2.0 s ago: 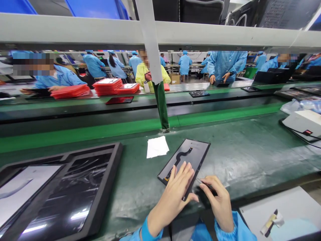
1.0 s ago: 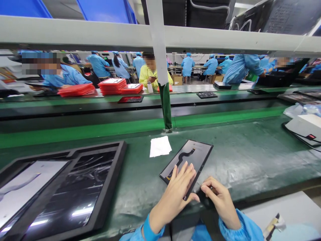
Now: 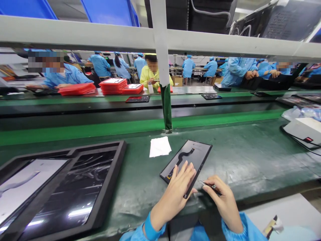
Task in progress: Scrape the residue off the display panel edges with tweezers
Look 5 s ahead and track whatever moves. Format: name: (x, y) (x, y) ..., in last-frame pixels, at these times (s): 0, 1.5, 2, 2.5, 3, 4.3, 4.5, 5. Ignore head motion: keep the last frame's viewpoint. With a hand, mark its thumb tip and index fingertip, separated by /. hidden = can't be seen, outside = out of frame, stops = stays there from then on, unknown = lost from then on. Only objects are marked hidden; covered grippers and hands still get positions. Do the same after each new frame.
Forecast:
metal tweezers: (210, 186) (206, 185) (205, 186) (202, 187) stops
left hand: (194, 188)/(197, 168) (193, 189)/(196, 168) (193, 189)/(197, 169) (190, 187)/(199, 183) (189, 186)/(200, 176) (182, 190)/(195, 167) (182, 191)/(195, 168) (180, 194)/(195, 168)
right hand: (204, 184)/(204, 188) (200, 183)/(199, 185) (199, 182)/(199, 188) (198, 182)/(201, 192) (200, 183)/(201, 193) (202, 186)/(200, 195) (201, 188)/(203, 195) (202, 188)/(203, 196)

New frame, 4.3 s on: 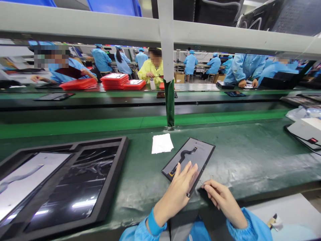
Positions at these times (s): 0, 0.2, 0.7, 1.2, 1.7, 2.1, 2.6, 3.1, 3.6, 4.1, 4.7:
metal tweezers: (206, 187) (206, 187) (205, 187) (205, 187) (205, 188) (206, 187) (208, 187) (210, 187) (212, 187) (214, 186) (216, 186)
left hand: (184, 187)/(198, 165) (183, 188)/(198, 165) (181, 190)/(198, 166) (181, 192)/(198, 167) (181, 191)/(197, 167) (181, 189)/(197, 167) (181, 189)/(197, 167) (180, 191)/(197, 167) (178, 194)/(197, 167) (181, 191)/(197, 166) (182, 190)/(197, 166)
right hand: (205, 183)/(201, 191) (204, 185)/(204, 192) (204, 186)/(205, 193) (204, 184)/(204, 196) (206, 184)/(202, 195) (207, 183)/(204, 194) (209, 183)/(206, 195) (211, 183)/(207, 194) (214, 183)/(209, 194) (216, 183)/(212, 193) (219, 182)/(214, 192)

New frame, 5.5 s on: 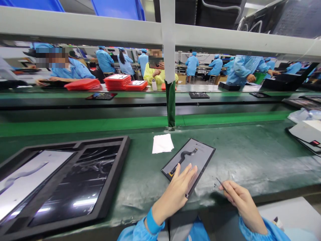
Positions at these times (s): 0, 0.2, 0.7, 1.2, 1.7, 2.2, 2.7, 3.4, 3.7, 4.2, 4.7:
silver-backed display panel with flex cable: (189, 164) (189, 164) (189, 164) (188, 164) (189, 164) (189, 165) (189, 164) (187, 172) stops
metal tweezers: (222, 185) (224, 185) (229, 183) (234, 181) (238, 179) (243, 179) (249, 179) (224, 207) (210, 199) (192, 217) (188, 216)
left hand: (182, 189)/(197, 167) (179, 192)/(197, 167) (179, 192)/(197, 167) (182, 189)/(197, 167) (182, 189)/(197, 167) (189, 189)/(197, 167) (185, 187)/(197, 167) (200, 227)/(201, 186) (186, 200)/(190, 208) (188, 201)/(189, 207) (175, 206)/(179, 213)
right hand: (225, 182)/(218, 191) (226, 181)/(219, 190) (231, 180)/(224, 187) (235, 178)/(228, 184) (240, 178)/(233, 184) (245, 177)/(239, 183) (250, 176)/(242, 181) (227, 207)/(219, 214) (213, 199)/(207, 202) (193, 217)/(188, 223) (189, 217)/(185, 226)

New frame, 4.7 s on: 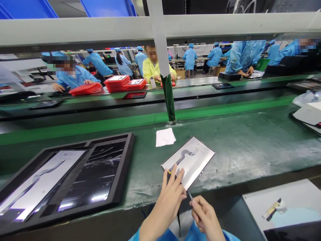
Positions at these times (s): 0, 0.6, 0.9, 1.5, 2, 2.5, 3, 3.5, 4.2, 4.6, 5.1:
metal tweezers: (192, 199) (193, 199) (194, 201) (197, 200) (208, 189) (228, 187) (228, 185) (234, 190) (203, 209) (202, 208) (201, 207)
left hand: (180, 191)/(184, 197) (182, 192)/(187, 197) (193, 188)/(195, 190) (187, 202)/(193, 181) (203, 182)/(202, 182) (209, 151)/(214, 151) (220, 170)/(221, 173) (205, 160)/(207, 161) (182, 198)/(190, 188) stops
right hand: (193, 199)/(190, 208) (194, 199)/(191, 208) (193, 201)/(193, 210) (199, 197)/(195, 207) (207, 190)/(206, 196) (232, 191)/(227, 196) (233, 189)/(228, 196) (236, 193)/(229, 194) (203, 210)/(199, 209) (204, 208)/(199, 206) (203, 209)/(198, 210)

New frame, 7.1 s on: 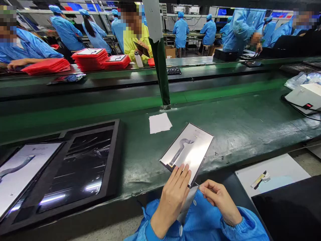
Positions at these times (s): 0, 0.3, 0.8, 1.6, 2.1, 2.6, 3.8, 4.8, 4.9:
left hand: (183, 183)/(191, 172) (184, 182)/(191, 171) (183, 182)/(191, 172) (185, 184)/(192, 173) (186, 186)/(197, 182) (184, 184)/(191, 169) (185, 185)/(193, 178) (185, 184)/(192, 171) (185, 184)/(191, 169)

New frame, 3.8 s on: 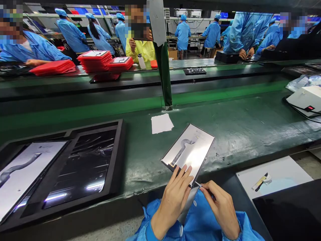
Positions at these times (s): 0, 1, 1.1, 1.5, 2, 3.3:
metal tweezers: (204, 188) (201, 186) (201, 186) (201, 186) (201, 186) (222, 175)
left hand: (186, 185)/(194, 178) (186, 184)/(193, 171) (186, 184)/(192, 169) (186, 184)/(192, 169) (186, 184)/(192, 169) (207, 160)/(208, 164)
right hand: (201, 187)/(199, 192) (200, 184)/(201, 194) (200, 183)/(202, 194) (198, 185)/(201, 195) (199, 184)/(200, 195) (219, 176)/(216, 174)

